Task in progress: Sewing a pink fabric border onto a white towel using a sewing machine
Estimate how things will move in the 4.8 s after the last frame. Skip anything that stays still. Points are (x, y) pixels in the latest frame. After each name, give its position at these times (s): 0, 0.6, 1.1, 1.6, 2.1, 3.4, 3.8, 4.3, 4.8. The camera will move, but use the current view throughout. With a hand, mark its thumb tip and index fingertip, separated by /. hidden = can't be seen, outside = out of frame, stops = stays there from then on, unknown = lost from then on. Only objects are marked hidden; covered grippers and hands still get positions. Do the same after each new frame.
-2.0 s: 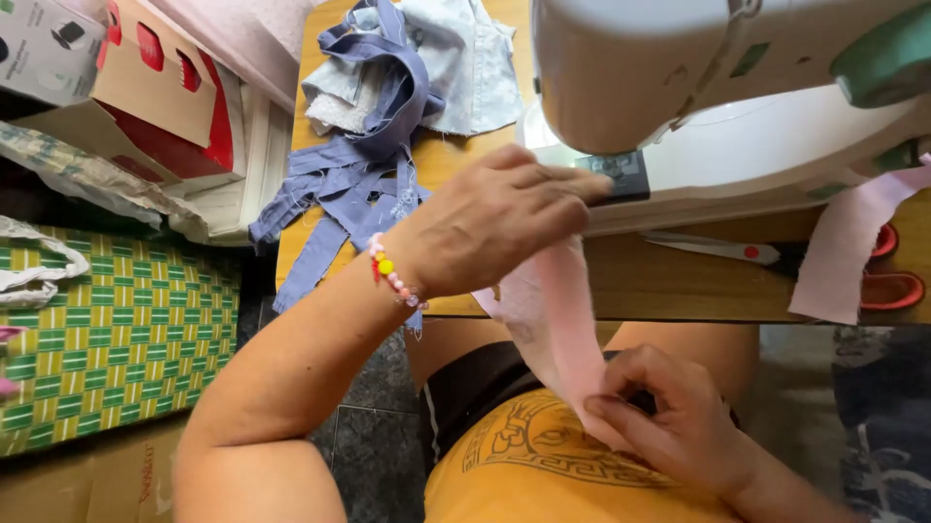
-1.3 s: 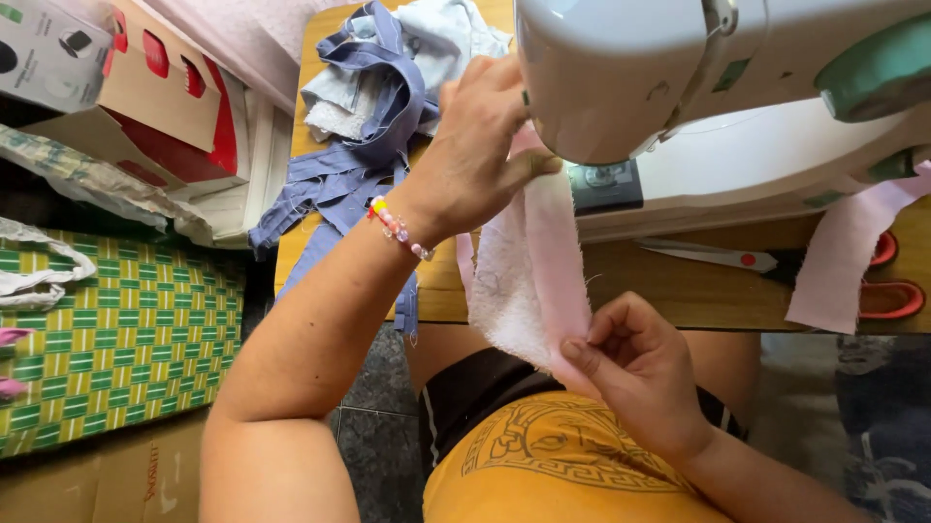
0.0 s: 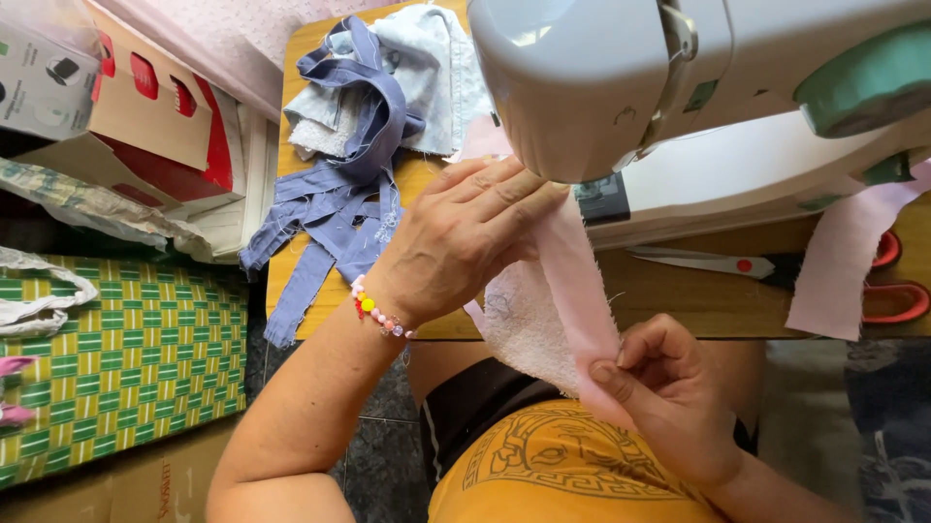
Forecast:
white towel with pink border strip: (550, 291) (563, 277) (566, 263) (573, 266) (572, 269) (539, 275) stops
left hand: (544, 234)/(562, 188) (547, 295)/(596, 189) (550, 285)/(597, 184) (555, 284)/(608, 185) (560, 293)/(611, 186) (582, 410)/(596, 401) (577, 406)/(595, 402) (589, 412)/(595, 406) (590, 409)/(596, 406)
right hand: (596, 369)/(628, 370) (603, 358)/(635, 359) (625, 306)/(644, 285) (685, 121)/(670, 164) (669, 137)/(645, 162) (611, 429)/(579, 395) (598, 422)/(582, 402) (597, 412)/(584, 407) (630, 440)/(578, 396)

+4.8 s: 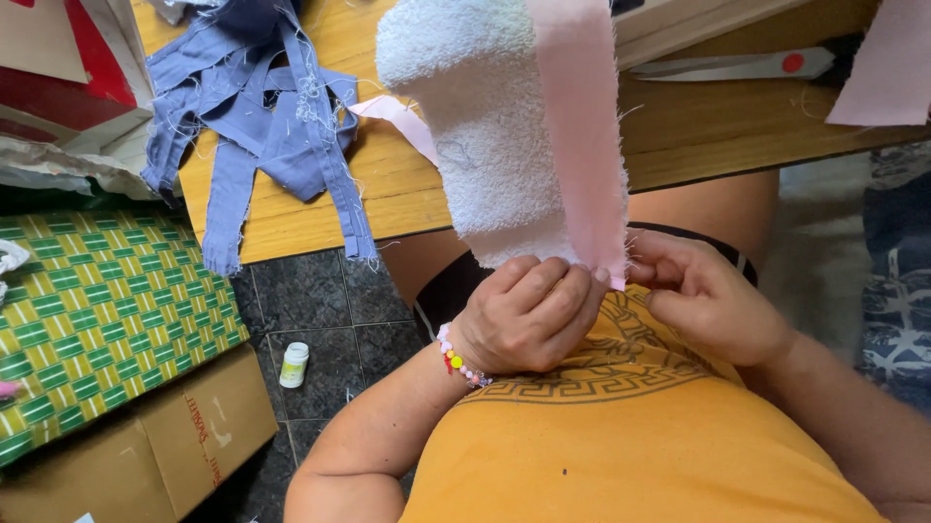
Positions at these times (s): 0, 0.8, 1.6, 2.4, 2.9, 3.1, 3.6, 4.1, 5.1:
white towel with pink border strip: (521, 131) (525, 103) (528, 112) (545, 73) (573, 72) (579, 58) (560, 73) (566, 83) (550, 99)
left hand: (596, 279)/(604, 274) (578, 301)/(605, 274) (587, 307)/(591, 284) (591, 188)/(594, 20) (589, 95)/outside (573, 84)/outside (560, 93)/outside (560, 89)/outside (558, 70)/outside
right hand: (640, 303)/(579, 267) (586, 257)/(600, 280) (605, 271)/(609, 300) (583, 148)/(617, 127) outside outside (617, 166)/(670, 115) (608, 209)/(622, 212) (605, 231)/(589, 221)

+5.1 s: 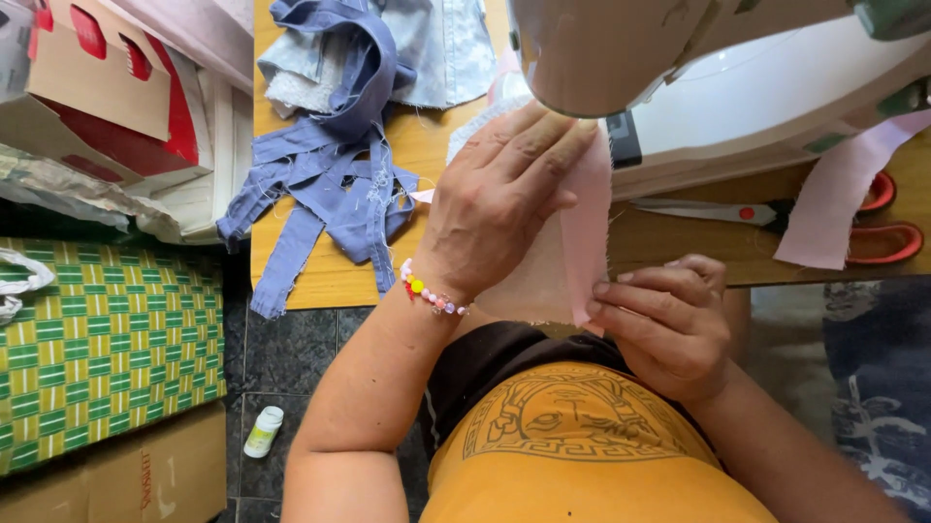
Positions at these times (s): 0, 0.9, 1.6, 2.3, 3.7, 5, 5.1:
white towel with pink border strip: (567, 218) (569, 198) (569, 199) (569, 195) (555, 201) stops
left hand: (577, 201)/(586, 126) (599, 207)/(560, 95) (602, 203)/(580, 98) (586, 223)/(563, 139) (536, 99)/(531, 84) (528, 154)/(562, 126) (545, 154)/(564, 125)
right hand: (601, 320)/(589, 311) (612, 341)/(595, 333) (606, 352)/(588, 345) (577, 244)/(611, 233) (583, 236)/(603, 227) (582, 246)/(610, 238) (583, 246)/(611, 238)

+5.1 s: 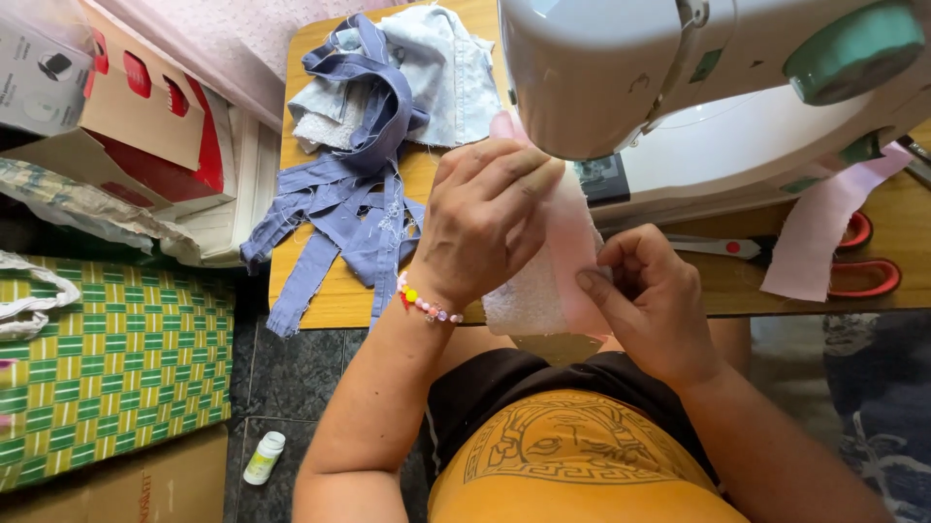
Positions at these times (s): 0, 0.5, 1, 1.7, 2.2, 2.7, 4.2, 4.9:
left hand: (542, 194)/(559, 169) (571, 232)/(573, 172) (569, 224)/(580, 177) (561, 244)/(596, 176) (557, 251)/(576, 176) (555, 251)/(588, 175) (573, 282)/(615, 160) (577, 280)/(618, 161)
right hand: (581, 277)/(606, 270) (585, 285)/(610, 276) (583, 293)/(609, 285) (585, 293)/(611, 287) (593, 282)/(615, 269) (584, 282)/(617, 269) (647, 223)/(665, 231) (662, 126)/(702, 158)

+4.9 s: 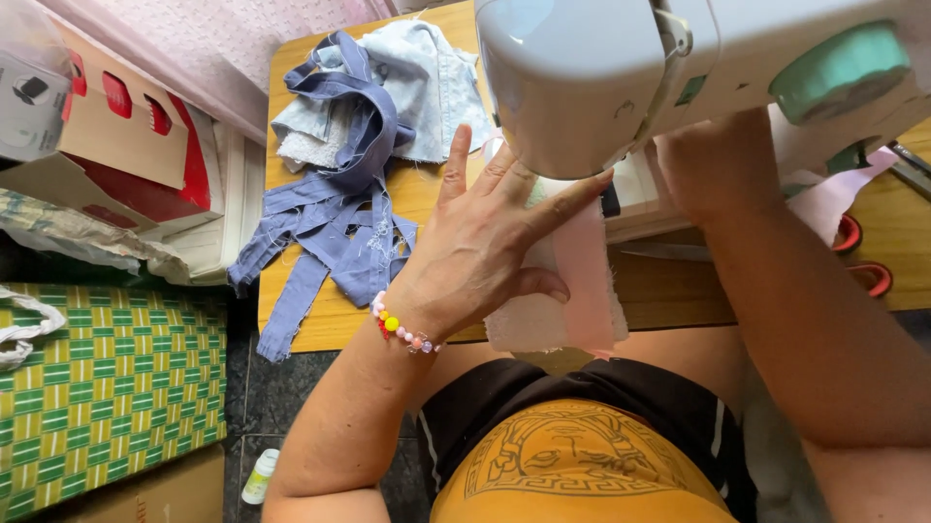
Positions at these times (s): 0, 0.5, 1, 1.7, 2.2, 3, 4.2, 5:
white towel with pink border strip: (561, 256) (560, 255) (566, 264) (569, 271) (552, 275) (544, 255) (552, 251) (550, 250)
left hand: (572, 292)/(609, 174) (537, 254)/(547, 209) (554, 215)/(575, 195) (578, 220)/(596, 202) (570, 236)/(591, 220) (566, 259)/(570, 259) (560, 266)/(562, 189) (558, 269)/(557, 181)
right hand: (651, 134)/(693, 167) (636, 259)/(623, 242) (602, 255)/(589, 276) (581, 284)/(565, 268) (591, 288)/(578, 281) (590, 256)/(573, 240) (607, 259)/(577, 248) (595, 248)/(576, 241)

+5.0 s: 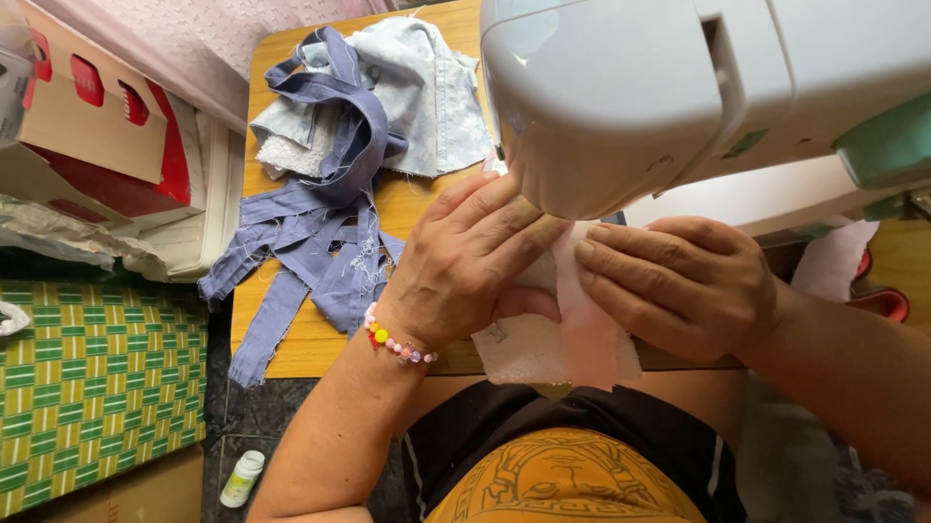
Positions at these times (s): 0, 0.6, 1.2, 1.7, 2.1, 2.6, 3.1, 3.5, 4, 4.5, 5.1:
white towel with pink border strip: (556, 291) (556, 296) (561, 292) (565, 296) (569, 297) (565, 302) (566, 310) (567, 305) (571, 306) (573, 306) (547, 279)
left hand: (564, 314)/(565, 212) (573, 309)/(558, 216) (573, 314)/(565, 210) (579, 330)/(578, 222) (586, 319)/(592, 227) (566, 347)/(595, 227) (554, 322)/(595, 219) (545, 335)/(567, 214) (548, 332)/(567, 212) (553, 333)/(563, 205) (556, 367)/(594, 330)
right hand: (606, 292)/(584, 281) (599, 285)/(581, 275) (604, 286)/(588, 278) (611, 295)/(589, 279) (605, 290)/(587, 283) (601, 289)/(584, 280) (603, 282)/(581, 273) (607, 284)/(586, 269) (612, 279)/(587, 263) (605, 270)/(586, 256) (613, 362)/(595, 331)

